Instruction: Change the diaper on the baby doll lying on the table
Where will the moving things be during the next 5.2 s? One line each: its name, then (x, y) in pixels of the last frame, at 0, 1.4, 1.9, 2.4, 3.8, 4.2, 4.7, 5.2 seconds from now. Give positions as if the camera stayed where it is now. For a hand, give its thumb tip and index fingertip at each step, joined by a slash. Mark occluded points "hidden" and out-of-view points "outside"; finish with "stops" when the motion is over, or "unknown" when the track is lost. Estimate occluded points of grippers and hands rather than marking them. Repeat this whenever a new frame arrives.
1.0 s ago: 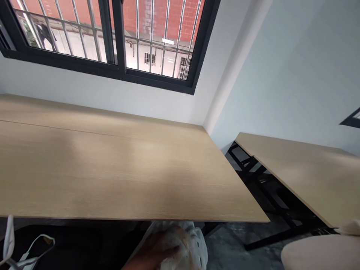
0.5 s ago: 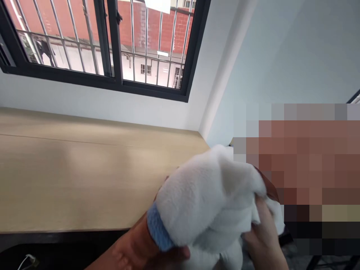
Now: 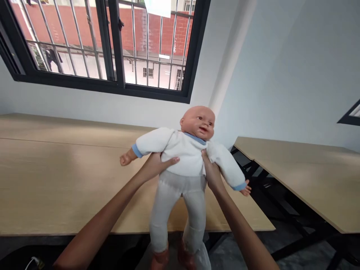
baby doll in white outfit: (183, 169) (174, 166) stops
left hand: (181, 158)/(176, 141) (170, 159)/(166, 156) unknown

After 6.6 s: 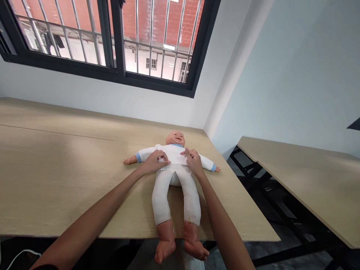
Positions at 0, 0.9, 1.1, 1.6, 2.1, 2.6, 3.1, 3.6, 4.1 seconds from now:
left hand: (171, 163)/(167, 163) (171, 162)/(167, 164) (171, 162)/(167, 164) (171, 162)/(167, 163) (171, 162)/(167, 164) (162, 150)/(157, 157) (170, 160)/(172, 152) (172, 163)/(173, 154) (149, 238)/(152, 215)
right hand: (185, 149)/(180, 155) (186, 150)/(181, 157) (186, 150)/(182, 158) (187, 150)/(184, 160) (187, 148)/(184, 159) (192, 147)/(188, 161) (183, 152)/(182, 153) (174, 158)/(176, 150) (205, 234)/(195, 218)

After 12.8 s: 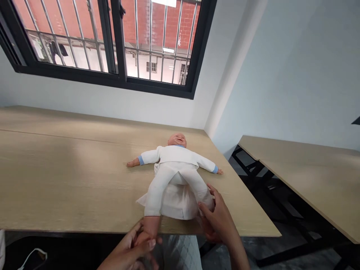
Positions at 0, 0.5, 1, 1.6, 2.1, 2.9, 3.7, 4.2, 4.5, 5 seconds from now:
baby doll in white outfit: (178, 166) (178, 164) (179, 168) (176, 168) (177, 166) hidden (175, 163) (176, 163) (176, 162) (173, 159)
white printed diaper: (177, 200) (175, 192) (174, 195) (175, 175) (176, 176) hidden (176, 179) (177, 179) (176, 179) (173, 173)
left hand: (158, 239)/(157, 225) (152, 227)/(144, 198) (152, 224)/(149, 196) (148, 234)/(148, 204) (160, 203)/(156, 180) unknown
right hand: (202, 202)/(207, 184) (174, 221)/(160, 197) (177, 225)/(166, 207) (170, 154)/(175, 158) (175, 156)/(181, 160) unknown

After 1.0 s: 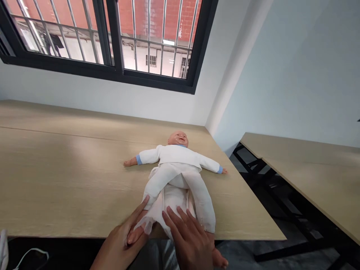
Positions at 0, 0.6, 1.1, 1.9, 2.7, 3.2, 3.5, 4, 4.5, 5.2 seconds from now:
baby doll in white outfit: (179, 167) (176, 166) (177, 164) hidden (175, 162) (176, 162) (176, 162) (173, 158) stops
white printed diaper: (174, 200) (175, 175) (176, 176) hidden (176, 178) (178, 178) (176, 178) (173, 173) (174, 171) (172, 169)
left hand: (150, 229)/(148, 197) (146, 240)/(146, 206) (159, 207)/(155, 181) unknown
right hand: (177, 231)/(165, 213) (170, 153)/(175, 157) (175, 154)/(182, 158) unknown

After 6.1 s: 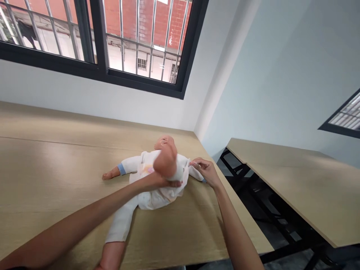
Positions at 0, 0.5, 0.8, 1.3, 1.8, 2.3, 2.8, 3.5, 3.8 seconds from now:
white printed diaper: (159, 195) (154, 198) (159, 193) (160, 186) (169, 213) (162, 189) (160, 200) (161, 196) (161, 195)
left hand: (181, 178)/(181, 178) (175, 214)/(189, 195) (174, 178)/(172, 168) (172, 166)/(167, 171) (167, 207)/(167, 223) (170, 164)/(168, 166) (181, 183)/(177, 182) (182, 190)/(184, 181) (185, 192)/(183, 183)
right hand: (192, 165)/(190, 166) (182, 170)/(180, 172) (182, 174)/(181, 174) (185, 169)/(185, 170) (184, 172)/(184, 174) (190, 173)/(190, 172) (189, 172)/(187, 172) (198, 185)/(196, 185) (186, 183)/(185, 182)

